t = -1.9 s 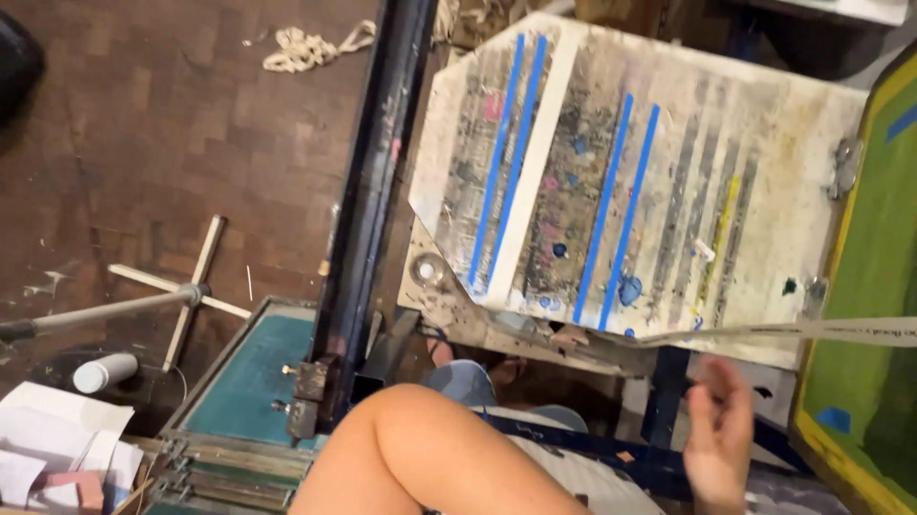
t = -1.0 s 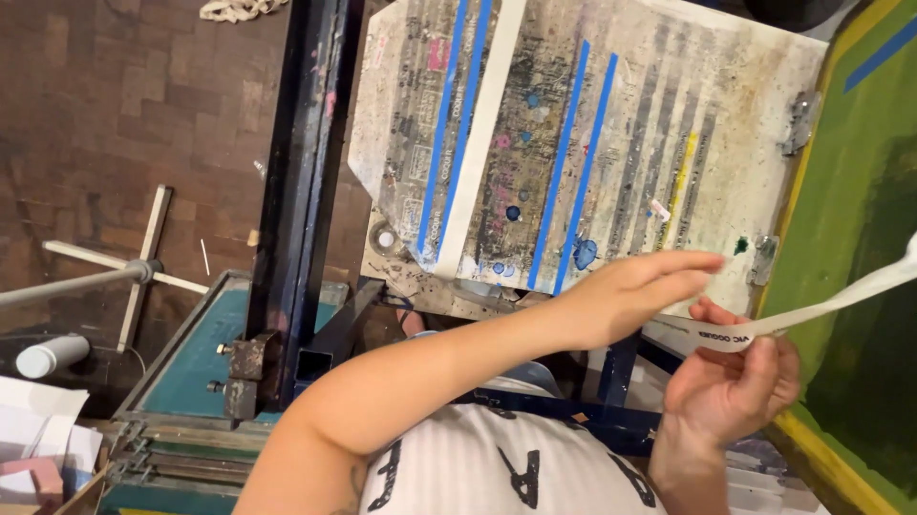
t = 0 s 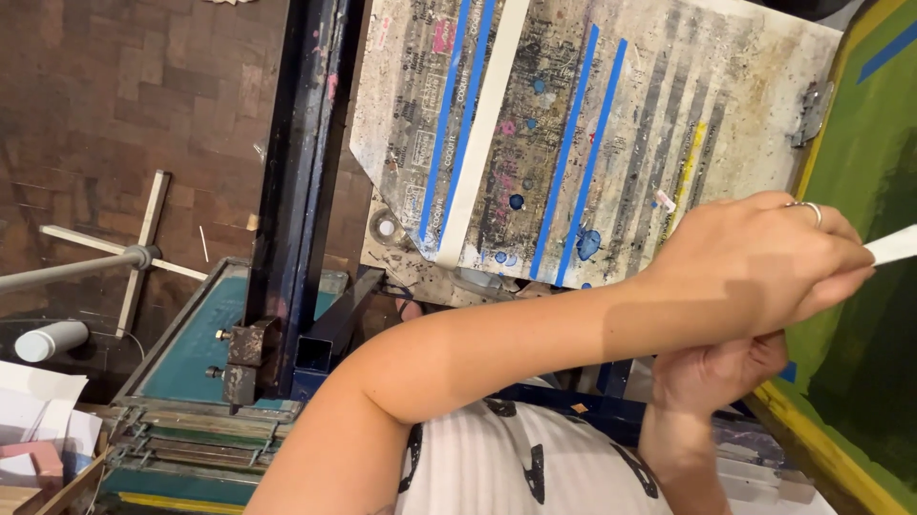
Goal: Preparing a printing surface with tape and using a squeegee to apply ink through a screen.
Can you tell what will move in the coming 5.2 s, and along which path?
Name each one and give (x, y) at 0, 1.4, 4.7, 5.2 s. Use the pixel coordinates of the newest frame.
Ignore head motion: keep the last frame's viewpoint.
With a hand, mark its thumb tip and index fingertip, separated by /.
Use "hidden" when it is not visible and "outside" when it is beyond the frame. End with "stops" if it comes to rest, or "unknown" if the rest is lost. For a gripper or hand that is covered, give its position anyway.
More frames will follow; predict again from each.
cream ribbon with black lettering: (885, 249) (559, 231) hidden (285, 302)
plain cream ribbon: (484, 122) (484, 122) (485, 101) (488, 100)
left hand: (861, 276)/(837, 287) (526, 166)/(523, 123) unknown
right hand: (733, 299)/(732, 295) (558, 293)/(550, 306) (466, 293)/(464, 291) (481, 289)/(476, 288)

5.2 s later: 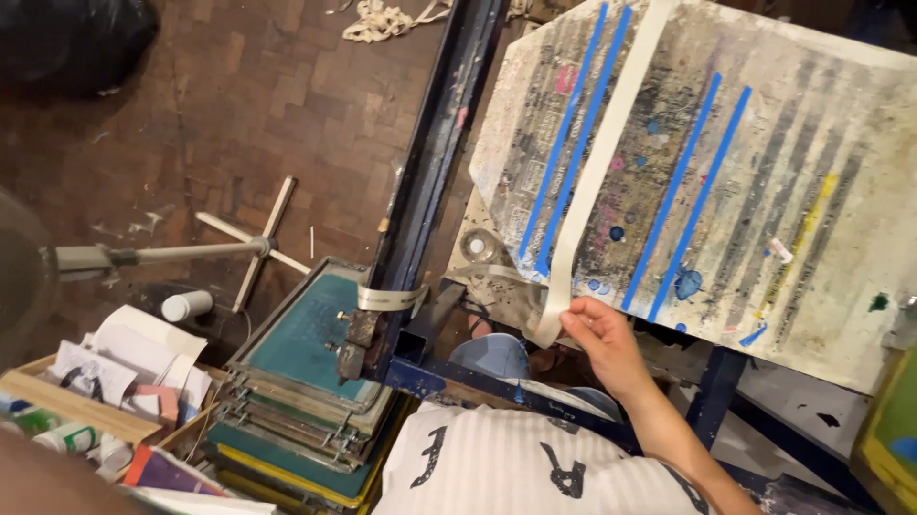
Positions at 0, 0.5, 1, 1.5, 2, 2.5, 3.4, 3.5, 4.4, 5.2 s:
plain cream ribbon: (608, 143) (881, 123) (727, 138) (728, 170) (718, 170) (716, 171) (718, 171) (718, 169) (701, 168) (710, 156)
right hand: (565, 315)/(560, 314) outside (788, 56)/(755, 60) (680, 259)/(690, 231) (665, 220)/(690, 203) (668, 213)/(696, 204) (668, 210)/(687, 194) (670, 209)/(687, 197) (682, 190)/(703, 181) (785, 78)/(865, 49)

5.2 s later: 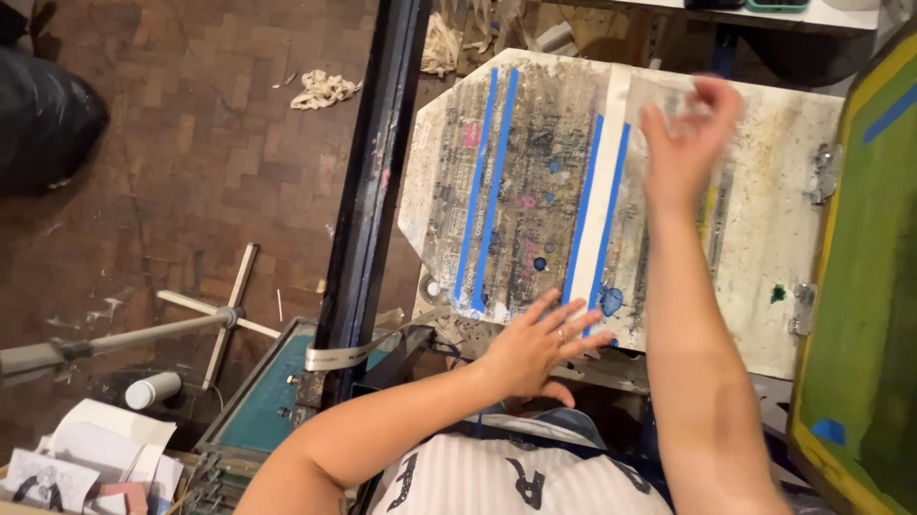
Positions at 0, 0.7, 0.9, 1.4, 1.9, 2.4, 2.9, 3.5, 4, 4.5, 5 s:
green printing screen with metal frame: (864, 293) (607, 215) (570, 237) (570, 244) (570, 244) (570, 244) (570, 244) (570, 244) (570, 244) (560, 225) (554, 217)
metal-handled squeegee: hidden hidden hidden outside outside (708, 291) (615, 209) (595, 317) (601, 327) (599, 211) (611, 226)
left hand: (573, 408)/(610, 337) (426, 458)/(406, 447) (398, 488)/(396, 458) (391, 494)/(416, 465) (536, 449)/(576, 449) (518, 322)/(541, 295) (582, 218)/(581, 199) (563, 316)/(563, 298) (575, 365)/(585, 319) (424, 397)/(419, 361) (419, 400)/(424, 370)
right hand: (645, 117)/(697, 89) (602, 371)/(540, 385) (553, 370)/(510, 385) (603, 464)/(583, 444) outside (691, 333)/(750, 292) (597, 233)/(633, 202) (581, 334)/(617, 311) (577, 321)/(621, 287) (589, 225)/(635, 208) (600, 234)/(644, 225)

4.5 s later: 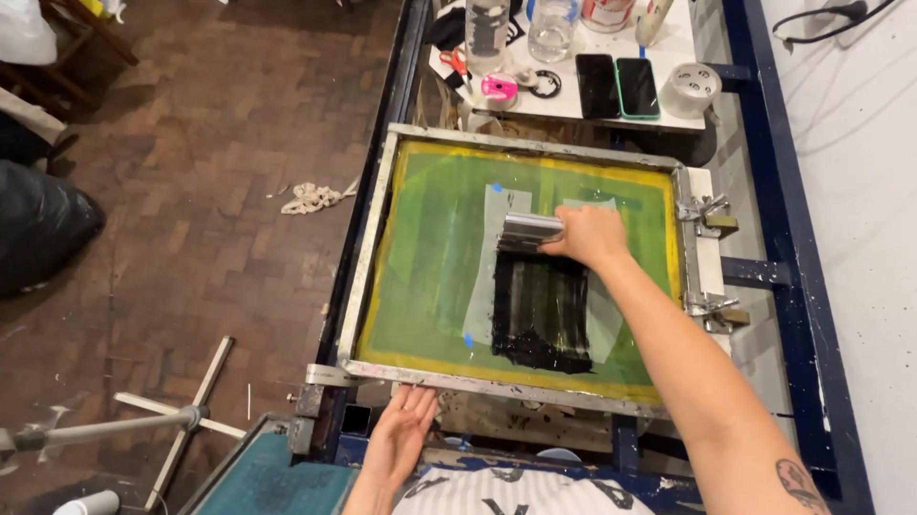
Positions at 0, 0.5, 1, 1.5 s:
metal-handled squeegee: (542, 232) (550, 236) (558, 354) (655, 331)
right hand: (538, 251)/(570, 236) (545, 251)/(576, 244) (582, 349)/(579, 354) (669, 335)/(640, 322)

